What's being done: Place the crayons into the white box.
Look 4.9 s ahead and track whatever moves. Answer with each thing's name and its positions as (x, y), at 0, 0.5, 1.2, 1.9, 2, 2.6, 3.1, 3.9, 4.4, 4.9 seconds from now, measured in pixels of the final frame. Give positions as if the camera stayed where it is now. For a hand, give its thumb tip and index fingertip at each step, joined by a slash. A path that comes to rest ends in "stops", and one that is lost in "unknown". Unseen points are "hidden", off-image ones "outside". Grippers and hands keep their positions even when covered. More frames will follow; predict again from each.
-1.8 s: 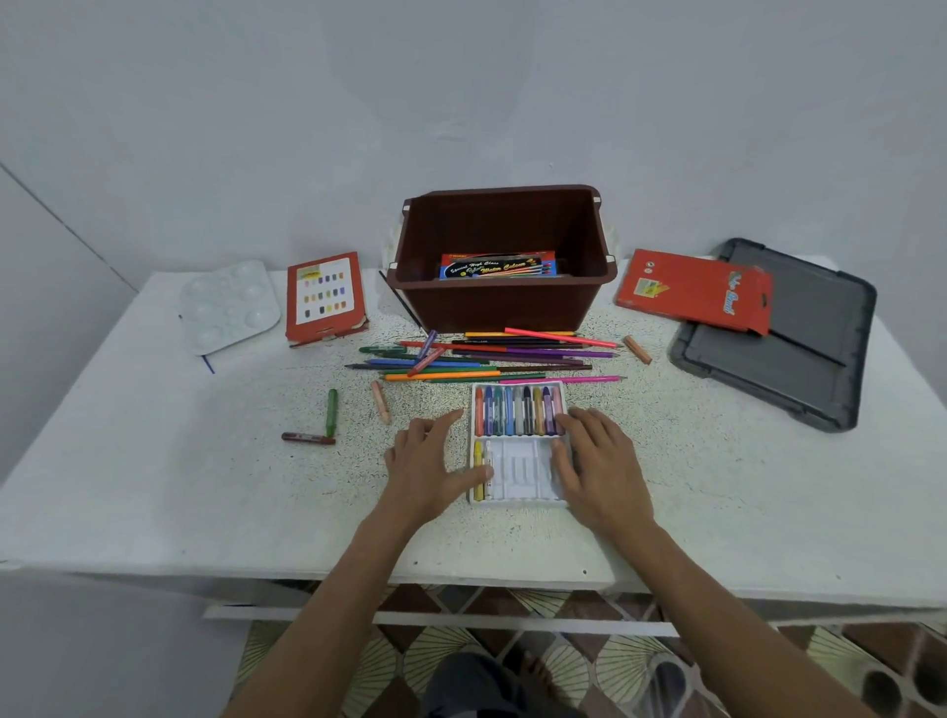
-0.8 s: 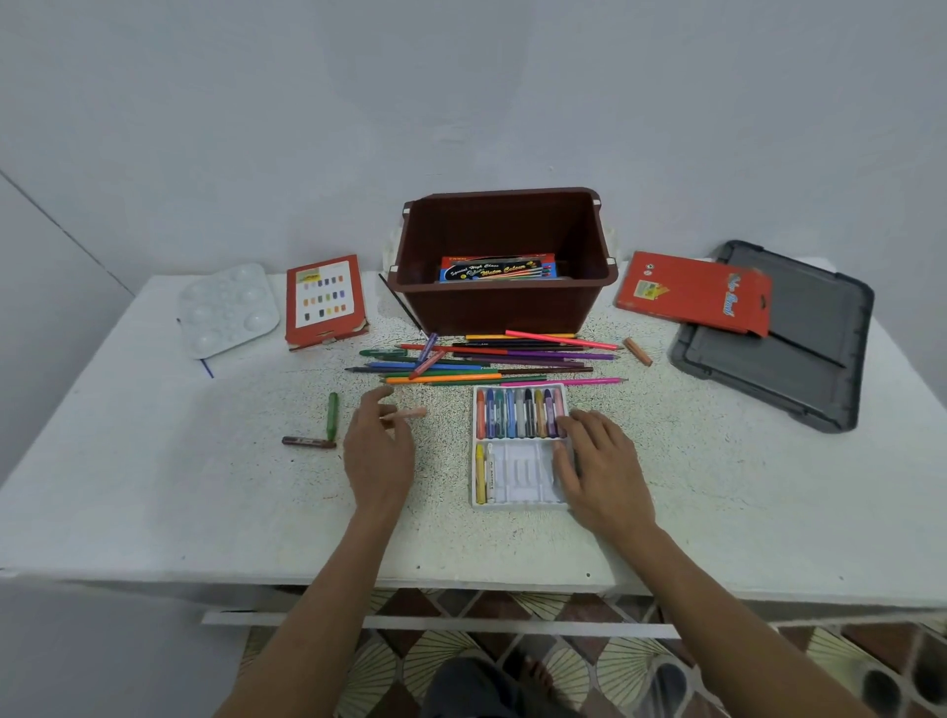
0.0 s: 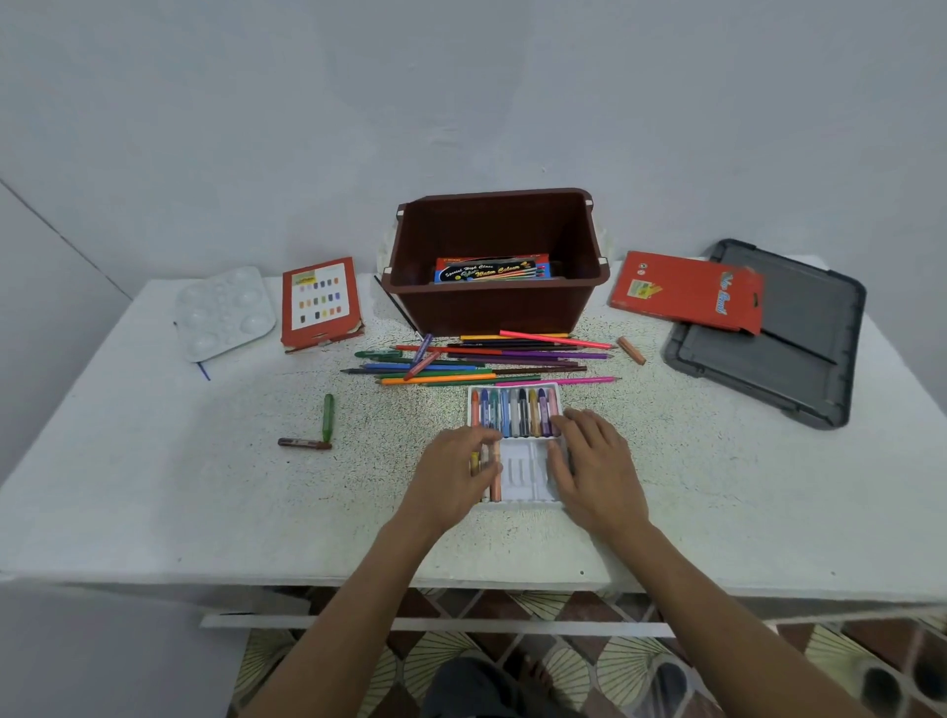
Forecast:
red crayon: (422, 364) (422, 364) (424, 362) (469, 395) (483, 421) (507, 470) stops
short orange crayon: (632, 351) (632, 351) (632, 351) (632, 351) (632, 351) (632, 351) (632, 351) (626, 345) (629, 348) (563, 390)
left hand: (497, 461)/(500, 432) (498, 463)/(475, 412) (417, 369)/(401, 366) (461, 383)/(458, 372) (480, 405)/(476, 385) (513, 462)/(508, 436) (510, 462)/(460, 394) (482, 448)/(449, 405) stops
right hand: (557, 445)/(558, 425) (556, 443)/(558, 423) (557, 447)/(557, 425) (558, 445)/(558, 425) (557, 445)/(557, 426) (557, 445)/(558, 425) (557, 446)/(557, 423) (625, 348)/(631, 340) (645, 350)/(648, 357) (571, 390)/(571, 390)

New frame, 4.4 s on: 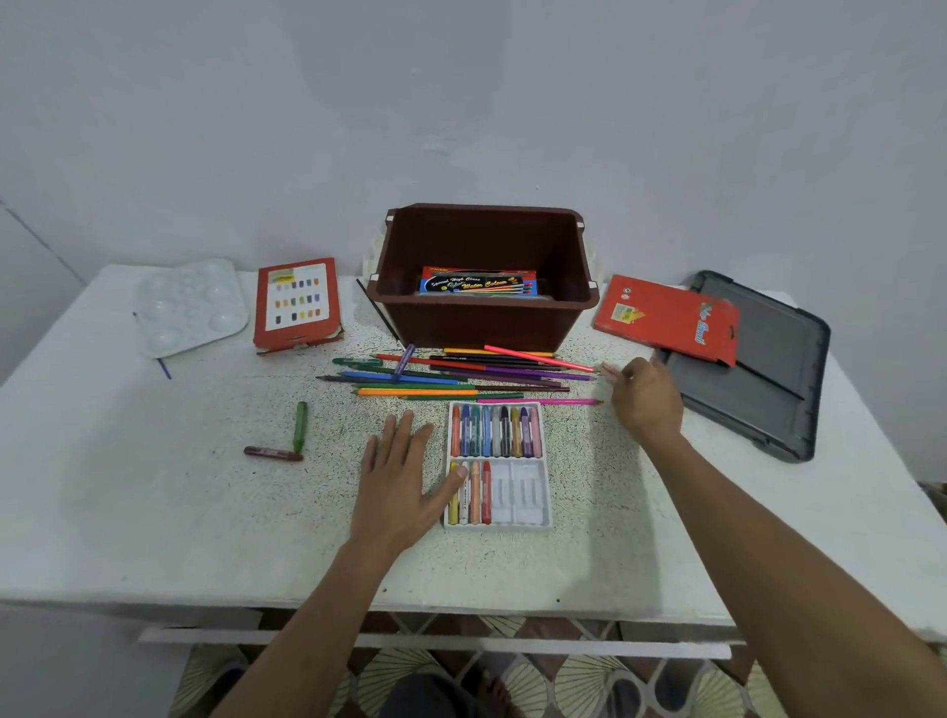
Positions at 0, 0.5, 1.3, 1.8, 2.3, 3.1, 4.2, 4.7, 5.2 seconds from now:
short orange crayon: (611, 372) (547, 413) (494, 491) stops
purple crayon: (404, 361) (404, 361) (404, 361) (404, 361) (404, 361) (403, 361) (470, 443) (508, 490) (508, 494)
left hand: (459, 466)/(428, 421) (459, 466)/(429, 422) (458, 466)/(426, 422) (458, 468)/(427, 423) (457, 467)/(427, 423) (393, 373)/(378, 365) (465, 440)/(469, 438) (509, 485)/(508, 455) (508, 483)/(476, 426)
right hand: (626, 375)/(628, 382) (555, 413)/(555, 413) (495, 474)/(489, 476) (499, 501)/(497, 482) (506, 507)/(503, 485) (511, 528)/(524, 459) (514, 522)/(533, 463) stops

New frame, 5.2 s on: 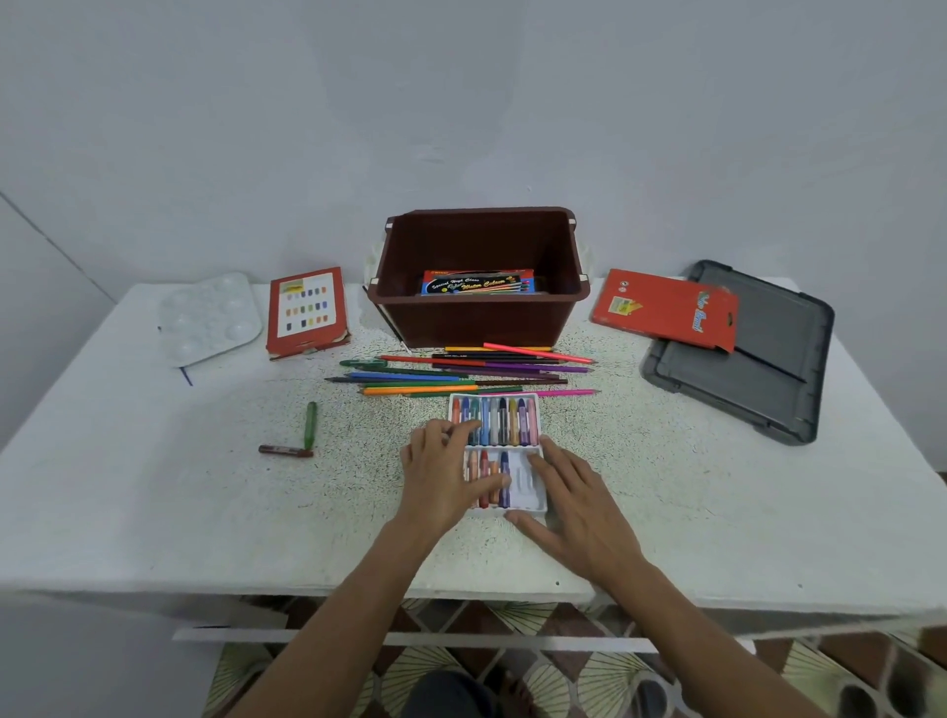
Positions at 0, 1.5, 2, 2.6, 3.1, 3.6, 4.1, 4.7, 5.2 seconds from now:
light green crayon: (311, 425) (428, 425) (516, 475) stops
dark brown crayon: (286, 452) (286, 452) (286, 452) (286, 452) (286, 452) (296, 452) (348, 424) (508, 435) (526, 479)
left hand: (508, 473)/(476, 419) (428, 419)/(418, 394) (520, 462)/(516, 445) (515, 472)/(495, 418) (450, 446)/(435, 420) (281, 466)/(291, 446) (345, 428)/(346, 422) (514, 452)/(512, 412) (526, 469)/(517, 439)
right hand: (511, 511)/(532, 453) (512, 510)/(532, 461) (509, 509)/(530, 451) (509, 509)/(532, 449) (511, 509)/(532, 452) (511, 510)/(532, 455) (511, 509)/(531, 454) (527, 493)/(532, 446) (536, 494)/(535, 447)

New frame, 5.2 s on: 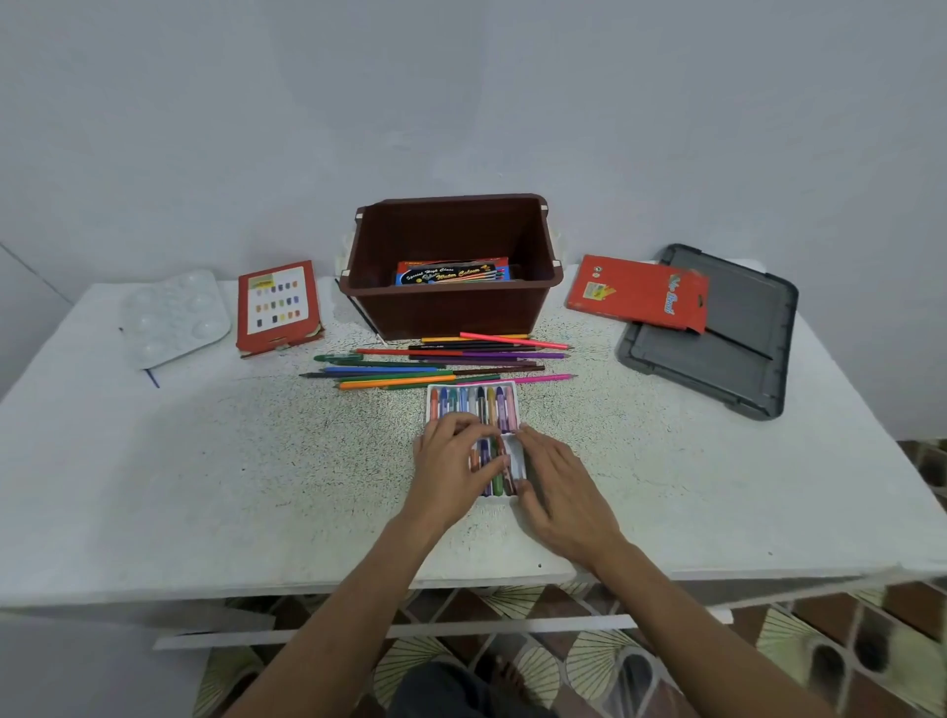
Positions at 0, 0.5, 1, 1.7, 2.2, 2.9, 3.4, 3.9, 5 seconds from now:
dark green crayon: (337, 358) (337, 358) (337, 358) (347, 352) (373, 347) (496, 436) (508, 466) (498, 478) (498, 478)
left hand: (507, 456)/(497, 427) (510, 454)/(476, 393) (406, 396)/(398, 377) (333, 354)/(325, 354) (390, 352)/(380, 340) (503, 438)/(487, 416) (514, 462)/(508, 435) (517, 464)/(479, 390) (468, 518)/(473, 463)
right hand: (517, 480)/(515, 434) (521, 484)/(514, 436) (517, 484)/(511, 437) (515, 478)/(510, 436) (532, 479)/(515, 433) (523, 482)/(518, 437) (521, 483)/(517, 440) (521, 483)/(517, 439) (498, 506)/(492, 467)

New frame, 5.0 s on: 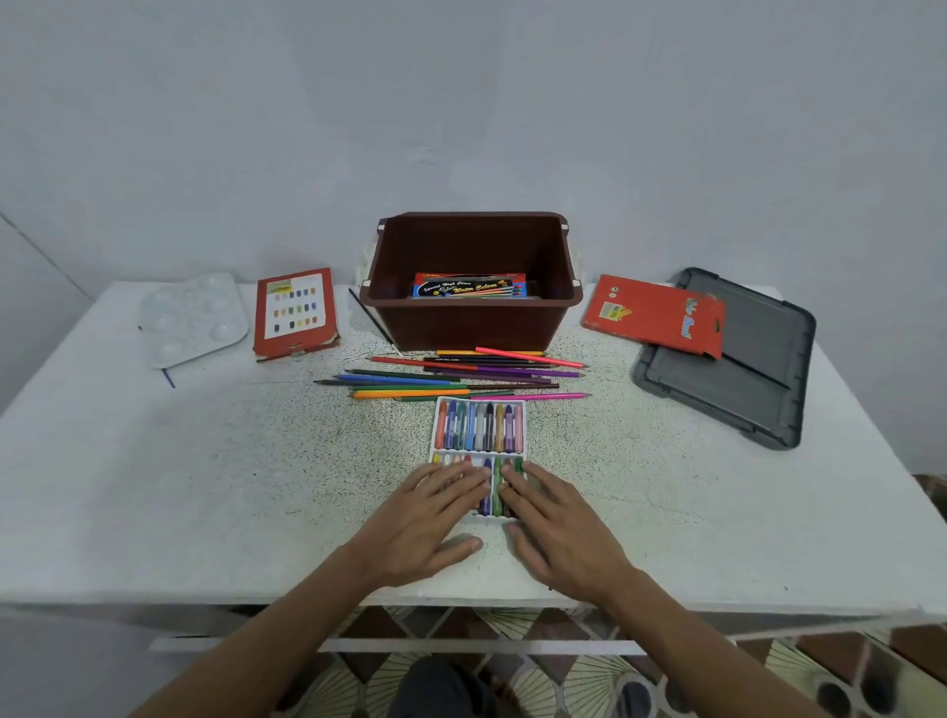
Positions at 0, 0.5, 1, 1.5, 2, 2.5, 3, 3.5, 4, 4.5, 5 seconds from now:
left hand: (478, 535)/(484, 479) (466, 531)/(465, 470) (454, 530)/(458, 484) (450, 525)/(451, 489) (434, 513)/(441, 493) (431, 488)/(438, 469) (444, 456)/(451, 430) (450, 460)/(452, 433) (472, 465)/(477, 433) (472, 470)/(482, 441) (475, 476)/(484, 438)
right hand: (508, 524)/(503, 484) (506, 516)/(501, 484) (486, 522)/(482, 491) (476, 517)/(472, 490) (467, 520)/(465, 494) (455, 492)/(453, 467) (457, 456)/(455, 436) (470, 457)/(469, 437) (495, 460)/(495, 436) (511, 464)/(510, 440) (495, 445)/(499, 437)

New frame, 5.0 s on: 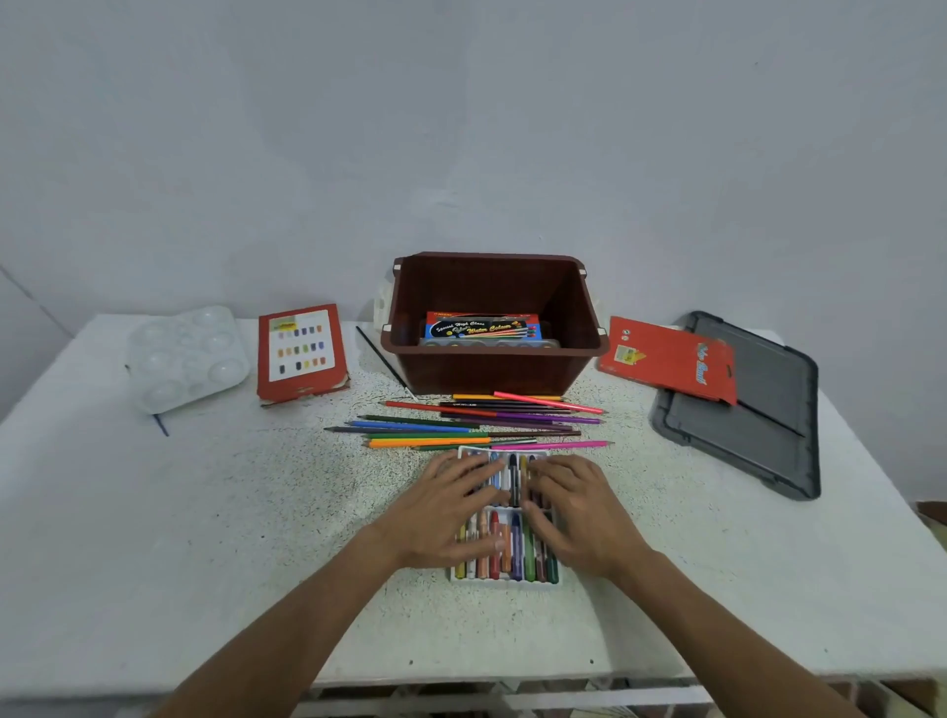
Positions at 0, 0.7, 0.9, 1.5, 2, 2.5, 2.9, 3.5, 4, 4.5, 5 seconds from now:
red and white oil pastel box: (302, 352) (302, 352) (302, 352) (300, 365) (322, 419) (400, 485) (485, 488) (496, 492) (486, 467) (488, 493) (476, 504)
left hand: (506, 535)/(510, 490) (294, 393)/(293, 392) (274, 375)/(260, 367) (259, 380)/(238, 378) (262, 437)/(263, 421) (333, 463)/(350, 446) (401, 450)/(408, 437) (419, 467)/(421, 446) (399, 467)/(403, 450) (404, 464)/(411, 447) (424, 436)/(406, 441)
right hand: (526, 501)/(526, 490) (384, 397)/(379, 385) (357, 381)/(354, 361) (335, 356)/(333, 351) (365, 394)/(367, 383) (455, 419)/(447, 414) (542, 465)/(544, 435) (565, 503)/(554, 478) (554, 480)/(542, 473) (559, 494)/(568, 450) (533, 494)/(530, 491)

